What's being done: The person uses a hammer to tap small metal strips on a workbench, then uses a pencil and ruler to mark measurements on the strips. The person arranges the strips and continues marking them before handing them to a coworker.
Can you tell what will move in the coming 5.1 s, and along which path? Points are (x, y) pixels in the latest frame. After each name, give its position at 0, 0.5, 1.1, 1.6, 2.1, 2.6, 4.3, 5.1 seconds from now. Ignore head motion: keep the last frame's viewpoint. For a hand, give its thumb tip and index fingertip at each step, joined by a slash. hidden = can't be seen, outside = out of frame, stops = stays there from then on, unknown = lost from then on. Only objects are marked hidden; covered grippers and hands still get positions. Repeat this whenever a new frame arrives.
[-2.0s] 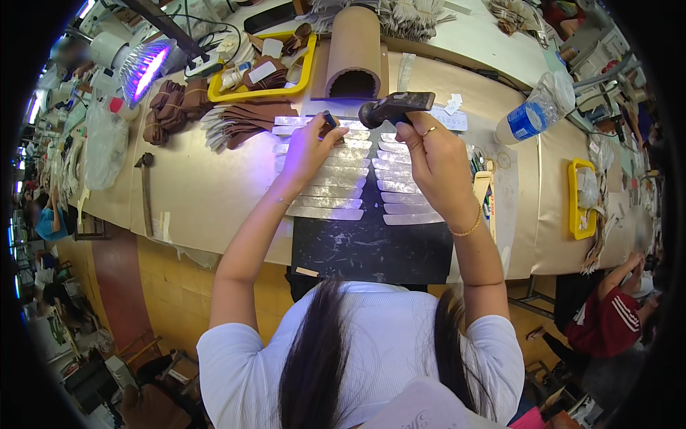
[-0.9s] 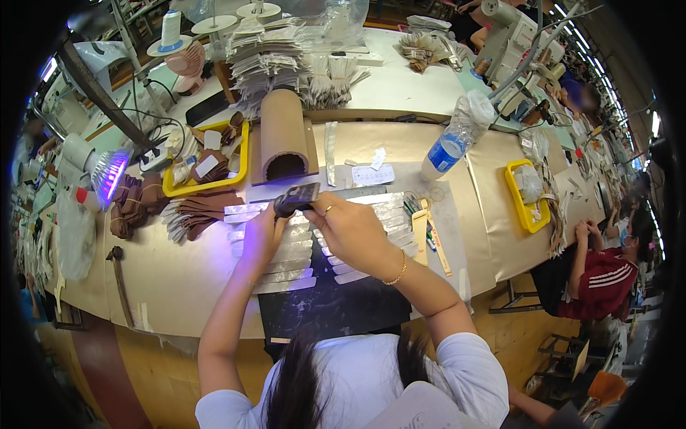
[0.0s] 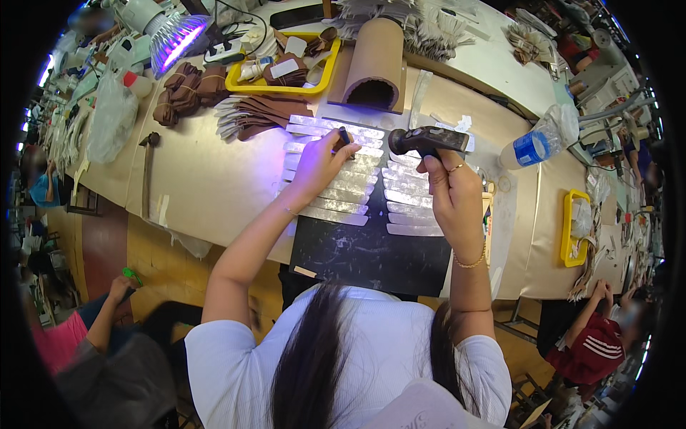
hammer with blue-wrapped handle: (428, 144) (433, 134) (421, 138) (419, 147) (433, 143) (413, 138) (438, 141) (428, 148)
small blue punch tool: (343, 137) (356, 142) (345, 128) (345, 147) (358, 153) (349, 138) (374, 151) (242, 131)
left hand: (355, 148)/(346, 146) (363, 153)/(352, 147) (358, 140)/(347, 139) (359, 157)/(344, 155) (367, 165)/(354, 157) (362, 153)/(344, 150) (383, 167)/(371, 156) (245, 125)/(255, 130)
right hand: (428, 157)/(423, 140) (421, 152)/(422, 131) (422, 154)/(421, 134) (420, 164)/(419, 148) (408, 162)/(413, 140) (410, 157)/(410, 138) (443, 159)/(438, 137) (427, 164)/(420, 141)

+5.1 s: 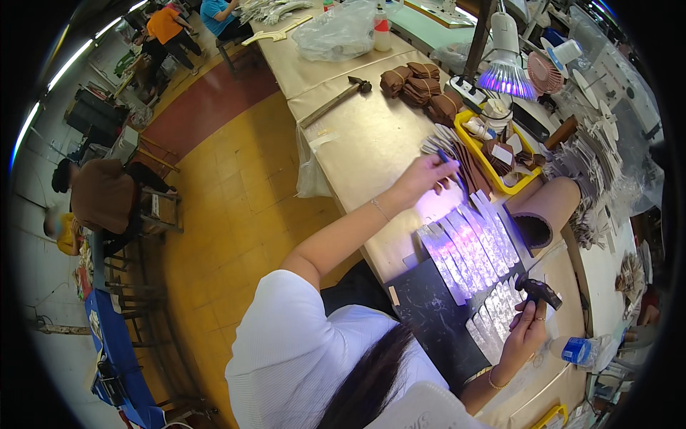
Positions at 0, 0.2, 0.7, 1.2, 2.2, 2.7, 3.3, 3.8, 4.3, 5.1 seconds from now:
hammer with blue-wrapped handle: (537, 295) (534, 293) (530, 294) (527, 299) (519, 305) (522, 291) (504, 270) (522, 299) (522, 304) (497, 279)
small blue punch tool: (448, 164) (430, 156) (416, 151) (409, 144) (477, 246) hidden hidden (464, 236) (465, 251) hidden
left hand: (456, 164)/(455, 173) (435, 151)/(435, 160) (424, 147)/(419, 156) (413, 137)/(413, 144) (480, 257)/(474, 254) (467, 263)/(468, 255) (461, 241)/(457, 237) (469, 246)/(467, 245) (469, 263)/(464, 258) (450, 256)/(457, 251)
right hand: (529, 304)/(537, 287) (526, 303)/(534, 286) (524, 303)/(529, 289) (522, 308)/(527, 293) (512, 315)/(517, 306) (509, 304)/(519, 302) (488, 291)/(510, 271) (510, 311)/(517, 307) (510, 313)/(517, 308) (485, 301)/(503, 283)

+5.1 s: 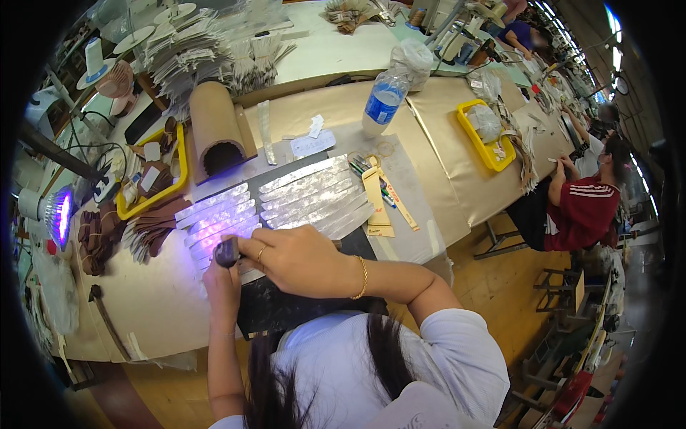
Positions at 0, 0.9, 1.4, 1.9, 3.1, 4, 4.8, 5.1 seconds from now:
hammer with blue-wrapped handle: (229, 252) (271, 223) (243, 263) (283, 224) (278, 241) (361, 182) (363, 178) (356, 151)
small blue punch tool: hidden (232, 255) (232, 259) (231, 263) hidden (232, 193) (268, 162) (281, 166)
left hand: (233, 261)/(229, 252) (243, 256)/(240, 256) (254, 268)/(245, 258) (244, 264)/(239, 265) (273, 266)/(261, 264) (246, 191)/(243, 190) (281, 171)/(272, 168) (287, 177)/(278, 170)
right hand: (253, 268)/(236, 244) (277, 236)/(274, 228) (266, 268)/(240, 253) (281, 244)/(269, 226) (292, 254)/(267, 239) (370, 187)/(343, 168) (369, 186)/(349, 183) (353, 165)/(340, 155)

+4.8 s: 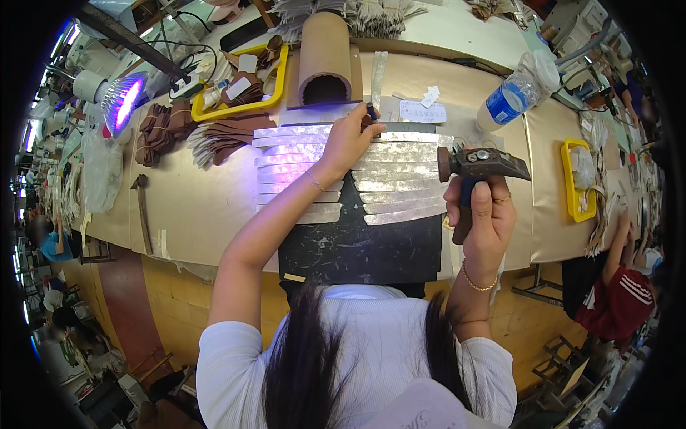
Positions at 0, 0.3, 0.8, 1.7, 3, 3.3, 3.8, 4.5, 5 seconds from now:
hammer with blue-wrapped handle: (477, 172) (481, 142) (429, 105) (432, 118) (424, 129) (432, 127) (441, 128) (441, 146) (439, 148)
small blue punch tool: (372, 113) (384, 121) (374, 110) (372, 127) (369, 133) (374, 134) (379, 139) (366, 130) (365, 141)
left hand: (382, 126)/(373, 120) (387, 134)/(380, 124) (385, 124)/(373, 123) (383, 139)/(374, 135) (384, 146)/(369, 144) (387, 147)/(372, 145) (388, 151)/(375, 144) (381, 144)/(370, 143) (377, 155)/(366, 151)
right hand: (480, 183)/(461, 170) (473, 155)/(463, 138) (426, 123)/(428, 107) (431, 135)/(432, 117) (421, 149)/(421, 134) (427, 147)/(429, 131) (429, 150)/(433, 129) (433, 161)/(435, 148) (431, 165)/(434, 156)

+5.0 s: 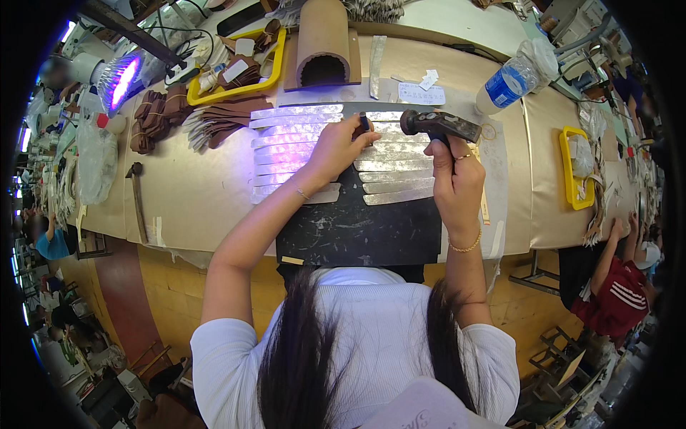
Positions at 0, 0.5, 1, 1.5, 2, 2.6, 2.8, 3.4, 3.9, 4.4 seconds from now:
hammer with blue-wrapped handle: (439, 127) (456, 127) (430, 120) (428, 126) (430, 126) (450, 128) (444, 132) (447, 131) (425, 154) (442, 150)
small blue punch tool: (363, 122) (379, 132) (364, 118) (368, 134) (374, 138) (373, 128) (370, 132) (375, 146) (386, 156) (381, 152)
left hand: (376, 136)/(365, 132) (385, 143)/(371, 137) (378, 129)/(362, 130) (383, 146)/(369, 145) (386, 149)/(370, 148) (386, 141)/(369, 140) (384, 145)/(370, 145) (385, 159)/(376, 155) (393, 165)/(379, 158) (394, 167)/(379, 165)
right hand: (432, 143)/(435, 134) (423, 141)/(427, 120) (425, 140)/(428, 122) (425, 144)/(426, 128) (426, 146)/(428, 126) (440, 145)/(442, 129) (437, 148)/(440, 132) (437, 147)/(439, 134) (427, 173)/(426, 156) (435, 166)/(436, 151)

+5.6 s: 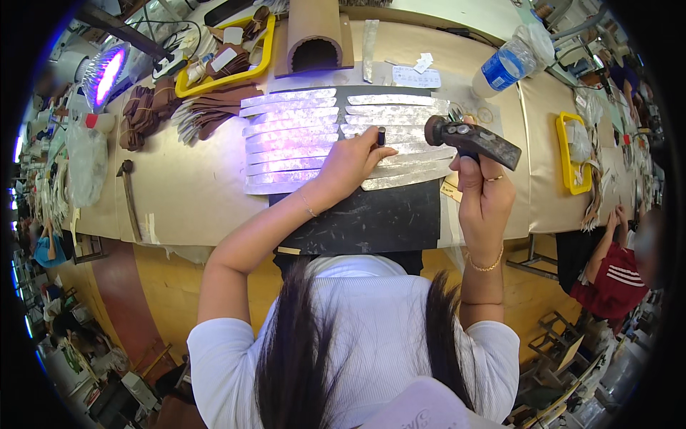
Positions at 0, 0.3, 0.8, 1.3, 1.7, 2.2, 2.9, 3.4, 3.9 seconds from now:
hammer with blue-wrapped handle: (471, 144) (462, 141) (461, 143) (418, 165) (452, 156) (454, 157) (433, 175) (524, 180) (518, 178)
small blue punch tool: (381, 136) (383, 145) (385, 149) (381, 148) (378, 146) (381, 160) (397, 171) (356, 139) (204, 186)
left hand: (392, 153)/(375, 147) (397, 160)/(379, 155) (396, 163)/(378, 159) (399, 174)/(389, 164) (396, 162)/(378, 157) (396, 174)/(377, 167) (399, 185)/(388, 172) (368, 159)/(351, 158) (212, 189)/(204, 196)
right hand: (456, 160)/(456, 131) (451, 156)/(454, 130) (448, 160)/(451, 137) (417, 182)/(415, 151) (445, 169)/(445, 144) (446, 172)/(446, 147) (437, 190)/(437, 163) (520, 181)/(531, 168) (512, 174)/(518, 165)

